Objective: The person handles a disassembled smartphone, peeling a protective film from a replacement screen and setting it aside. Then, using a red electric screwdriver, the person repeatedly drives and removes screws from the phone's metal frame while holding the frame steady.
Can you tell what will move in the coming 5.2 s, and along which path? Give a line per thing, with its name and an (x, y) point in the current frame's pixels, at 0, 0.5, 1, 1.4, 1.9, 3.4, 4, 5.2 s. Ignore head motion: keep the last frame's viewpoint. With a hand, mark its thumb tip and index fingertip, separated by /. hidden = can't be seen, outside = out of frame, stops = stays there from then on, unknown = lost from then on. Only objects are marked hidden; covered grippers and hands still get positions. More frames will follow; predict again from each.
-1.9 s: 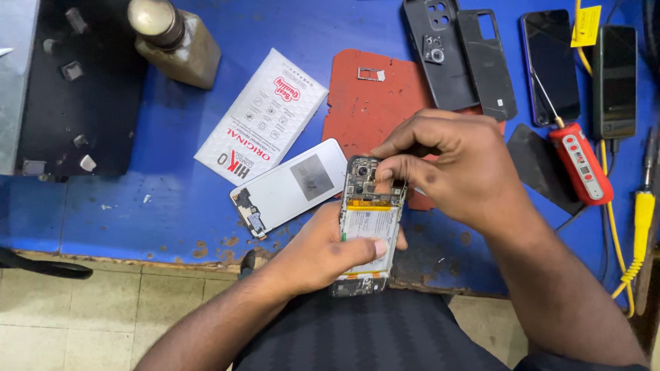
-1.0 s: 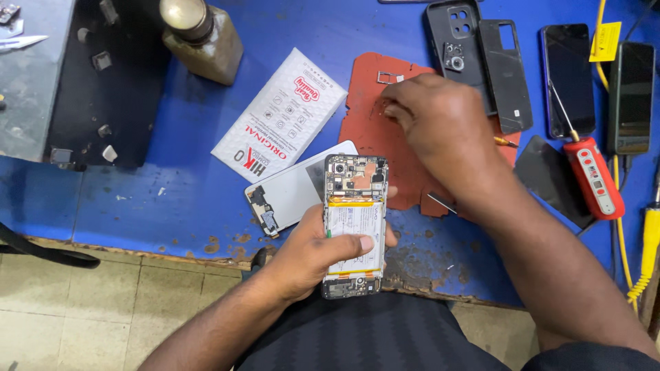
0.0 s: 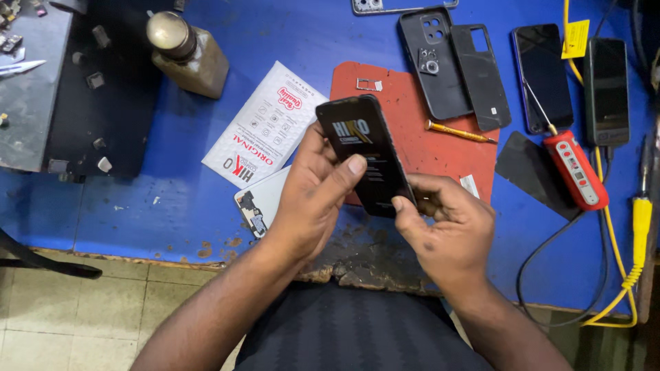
opened smartphone with HIKO screen: (366, 157) (348, 188) (368, 185) stops
left hand: (356, 160)/(352, 118) (333, 193)/(329, 156) (361, 178)/(352, 148) (367, 183)/(355, 151) (369, 184)/(357, 153) (372, 183)/(366, 152) stops
right hand: (397, 199)/(404, 178) (385, 239)/(396, 205) (405, 198)/(400, 193) (403, 199)/(403, 195) stops

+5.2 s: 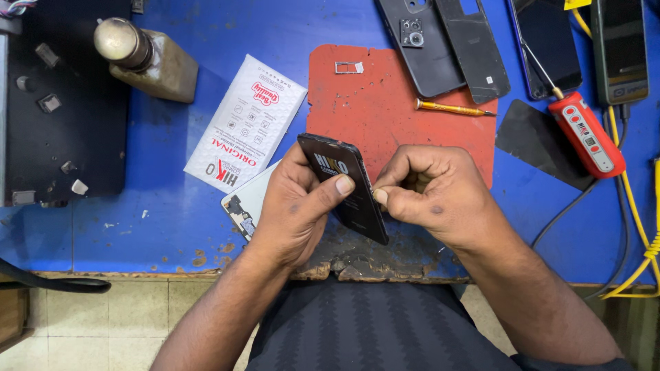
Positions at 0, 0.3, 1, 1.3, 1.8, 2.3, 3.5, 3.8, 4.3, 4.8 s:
opened smartphone with HIKO screen: (346, 188) (347, 188) (345, 188) (345, 187) (345, 187) (344, 186) (355, 165) (359, 173) (355, 172) (346, 168)
left hand: (348, 180)/(342, 151) (348, 180)/(342, 151) (348, 180)/(341, 150) (348, 178)/(341, 149) (348, 179)/(341, 148) (346, 178)/(340, 147) (327, 149)/(331, 133) (331, 170)/(331, 148) (325, 160)/(329, 146) (327, 148)/(330, 128)
right hand: (381, 195)/(385, 194) (381, 194)/(384, 193) (381, 194)/(385, 191) (381, 193)/(385, 192) (381, 193)/(385, 190) (381, 192)/(384, 191) (373, 197)/(372, 182) (374, 200)/(370, 178) (372, 202)/(369, 184) (372, 200)/(372, 184)

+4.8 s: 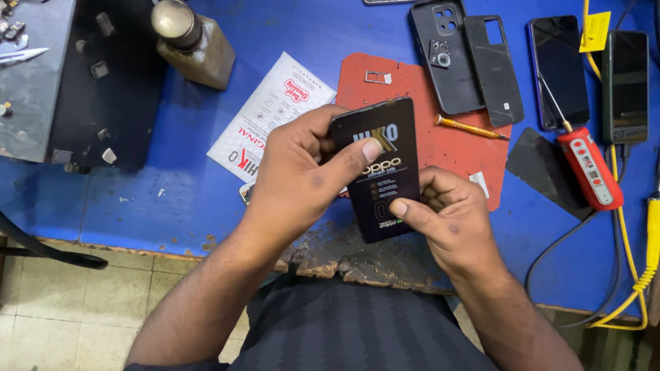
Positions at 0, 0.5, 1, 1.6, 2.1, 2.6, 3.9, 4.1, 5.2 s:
opened smartphone with HIKO screen: (379, 170) (363, 141) (395, 198) (403, 194) (404, 198) (407, 199) (404, 193) (397, 202) (382, 162)
left hand: (372, 147)/(374, 130) (320, 134)/(321, 114) (335, 213)/(357, 180) (397, 208)/(391, 195) (398, 210)/(393, 195) (406, 210)/(400, 186) (403, 184)/(397, 165) (399, 177)/(393, 161) (339, 149)/(401, 158)
right hand: (397, 204)/(397, 190) (420, 182)/(426, 160) (434, 211)/(433, 193) (435, 196)/(441, 169) (436, 200)/(436, 173) (433, 198)/(435, 175) (432, 189)/(434, 163) (420, 192)/(419, 153) (370, 215)/(372, 176)

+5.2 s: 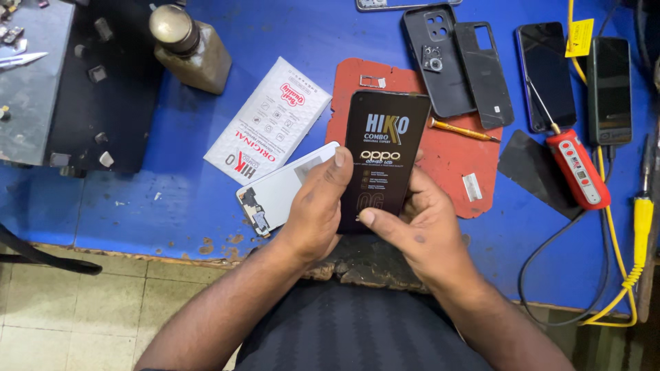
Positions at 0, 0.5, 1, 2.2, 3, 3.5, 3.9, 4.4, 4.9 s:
opened smartphone with HIKO screen: (382, 160) (365, 128) (304, 82) (301, 109) stops
metal phone frame: (407, 3) (407, 3) (407, 3) hidden (440, 124) (425, 153) (415, 157) (425, 154) (410, 159)
red electric screwdriver: (579, 169) (579, 169) (579, 169) (579, 169) (579, 169) (579, 169) (579, 169) (581, 167) (557, 199)
left hand: (339, 148)/(398, 157) (291, 143)/(300, 112) (269, 153)/(258, 111) (283, 154)/(264, 114) (287, 161)/(275, 129) (336, 206)/(337, 163) (339, 212)/(341, 167) (395, 182)/(403, 129) (382, 187)/(389, 130)
right hand: (370, 213)/(371, 175) (384, 157)/(382, 136) (319, 98)/(322, 71) unknown

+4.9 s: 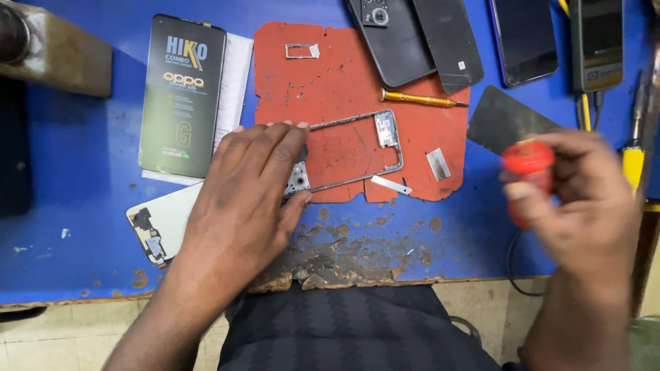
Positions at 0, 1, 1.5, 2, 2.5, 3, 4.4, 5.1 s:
red electric screwdriver: (529, 183) (476, 208) (474, 210) (476, 212) (477, 213) (477, 213) (476, 213) (473, 218)
left hand: (307, 196)/(302, 123) (366, 182)/(395, 132) (365, 185)/(387, 137) (364, 183)/(384, 139) (362, 184)/(382, 140) (364, 182)/(382, 139) stops
right hand: (518, 185)/(543, 148) (450, 200)/(469, 165) (446, 206)/(466, 168) (448, 210)/(467, 173) (452, 211)/(464, 171) (453, 210)/(463, 171) (453, 214)/(462, 171) (448, 217)/(456, 179)

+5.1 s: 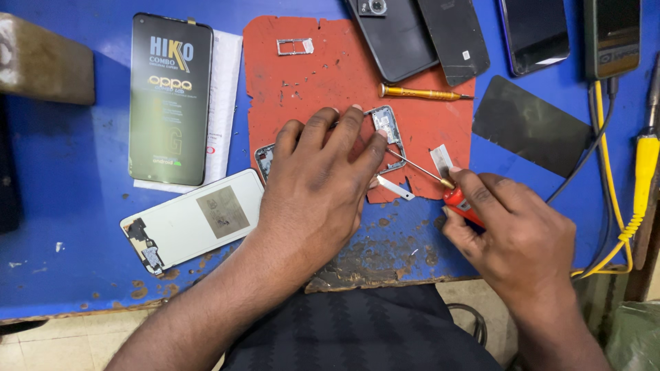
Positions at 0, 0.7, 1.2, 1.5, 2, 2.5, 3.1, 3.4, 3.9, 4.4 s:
red electric screwdriver: (474, 211) (486, 209) (487, 208) (486, 207) (483, 208) (484, 203) (484, 202) (484, 203) (498, 205) (500, 209)
right hand: (447, 210)/(456, 170) (461, 211)/(470, 169) (462, 210)/(473, 170) (460, 207)/(471, 167) (459, 209)/(468, 172) (458, 205)/(466, 164) (457, 203)/(466, 162) (459, 206)/(466, 166) (471, 213)/(477, 171) (476, 214)/(479, 173)

